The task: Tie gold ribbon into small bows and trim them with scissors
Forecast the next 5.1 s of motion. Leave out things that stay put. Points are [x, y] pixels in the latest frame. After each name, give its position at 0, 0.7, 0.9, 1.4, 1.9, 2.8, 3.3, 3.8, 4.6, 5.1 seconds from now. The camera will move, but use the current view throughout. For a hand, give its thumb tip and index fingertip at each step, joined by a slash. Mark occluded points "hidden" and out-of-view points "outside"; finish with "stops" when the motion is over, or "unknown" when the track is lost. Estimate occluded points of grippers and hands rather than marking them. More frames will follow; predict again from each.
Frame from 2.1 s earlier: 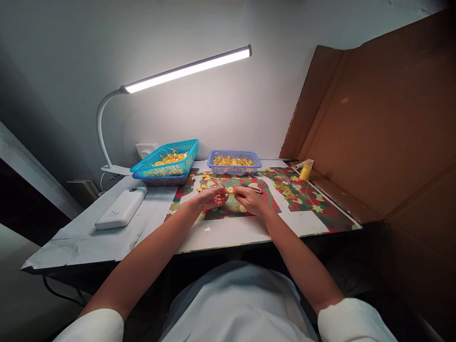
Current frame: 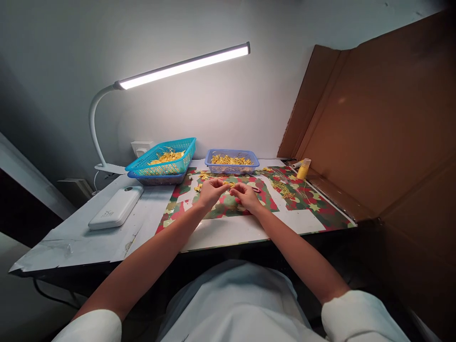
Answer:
small gold ribbon bow: [230, 187] [227, 187] [228, 188] [229, 187] [226, 186] [225, 189] [226, 191] [229, 197] stops
left hand: [231, 186]/[224, 189] [227, 184]/[222, 189] [229, 185]/[224, 189] [231, 186]/[225, 190] [229, 186]/[221, 190] [224, 188]/[219, 190] [227, 193]/[223, 189] [229, 199]/[230, 196] [225, 201]/[225, 200] [225, 200]/[225, 201]
right hand: [229, 189]/[232, 191] [230, 188]/[228, 188] [231, 186]/[228, 186] [233, 183]/[231, 186] [247, 174]/[246, 178] [268, 168]/[268, 172] [261, 170]/[261, 171] [249, 174]/[246, 175] [232, 199]/[231, 201] [234, 202]/[234, 204]

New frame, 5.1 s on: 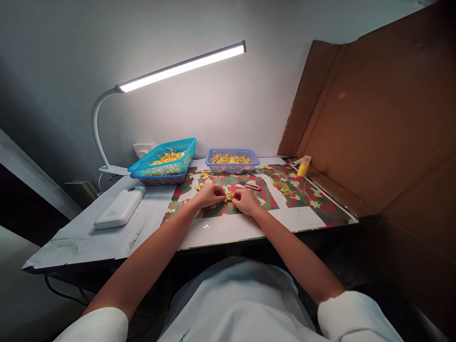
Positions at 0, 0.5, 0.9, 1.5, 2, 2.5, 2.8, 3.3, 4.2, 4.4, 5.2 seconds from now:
left hand: [226, 199]/[225, 200] [223, 199]/[226, 199] [223, 201]/[224, 201] [222, 200]/[220, 201] [225, 198]/[222, 200] [227, 196]/[221, 199] [227, 195]/[219, 198] [227, 195]/[220, 198] [228, 193]/[221, 197] stops

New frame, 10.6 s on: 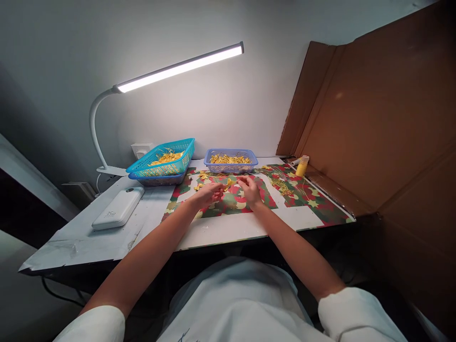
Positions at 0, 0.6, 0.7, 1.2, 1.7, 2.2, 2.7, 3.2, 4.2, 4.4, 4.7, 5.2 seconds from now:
left hand: [227, 187]/[222, 189] [223, 188]/[219, 191] [224, 188]/[220, 191] [228, 188]/[225, 194] [230, 191]/[226, 195] [229, 190]/[225, 194] [225, 193]/[222, 196] [225, 195]/[221, 197] [225, 196]/[220, 198] [227, 191]/[220, 191] [233, 182]/[230, 189] [234, 191]/[234, 192]
right hand: [238, 181]/[235, 181] [236, 187]/[236, 192] [234, 186]/[232, 189] [229, 186]/[227, 189] [229, 187]/[227, 190] [228, 186]/[227, 188] [241, 175]/[239, 178] [254, 170]/[251, 172] [249, 171]/[249, 173] [240, 175]/[240, 178] [235, 178]/[235, 180] [231, 184]/[231, 187]

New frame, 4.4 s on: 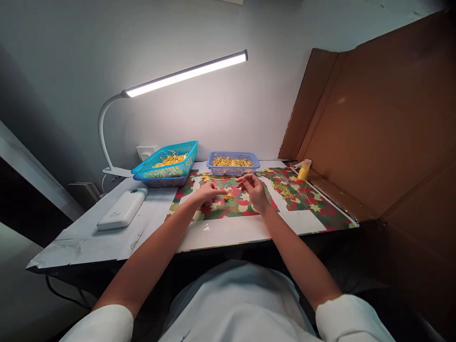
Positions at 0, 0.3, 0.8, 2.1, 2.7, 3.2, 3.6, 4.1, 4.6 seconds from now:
left hand: [229, 194]/[222, 194] [235, 184]/[232, 192] [236, 194]/[236, 195] [231, 188]/[229, 192] [229, 193]/[228, 194] [226, 193]/[226, 197] stops
right hand: [243, 178]/[242, 181] [237, 180]/[237, 183] [233, 186]/[233, 190] stops

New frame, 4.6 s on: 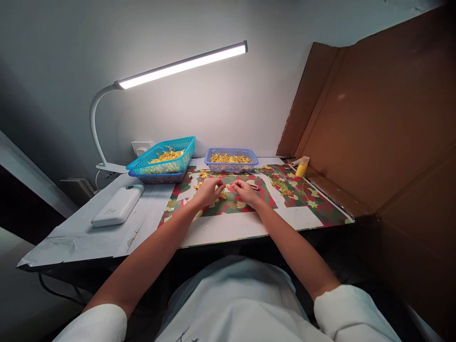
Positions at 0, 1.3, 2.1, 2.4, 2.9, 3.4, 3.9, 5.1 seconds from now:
small gold ribbon bow: [222, 196] [222, 196] [222, 196] [222, 196] [222, 196] [222, 196] [233, 189] [232, 189]
left hand: [224, 186]/[224, 190] [226, 186]/[225, 190] [228, 186]/[226, 190] [224, 187]/[224, 191] [227, 187]/[228, 187] [225, 186]/[227, 189] [233, 187]/[231, 189] [230, 189]/[225, 185]
right hand: [232, 185]/[234, 189] [231, 187]/[231, 191] [229, 183]/[229, 186] [232, 182]/[232, 185] [235, 180]/[234, 183] [242, 176]/[240, 178] [245, 174]/[243, 177] [232, 186]/[230, 188]

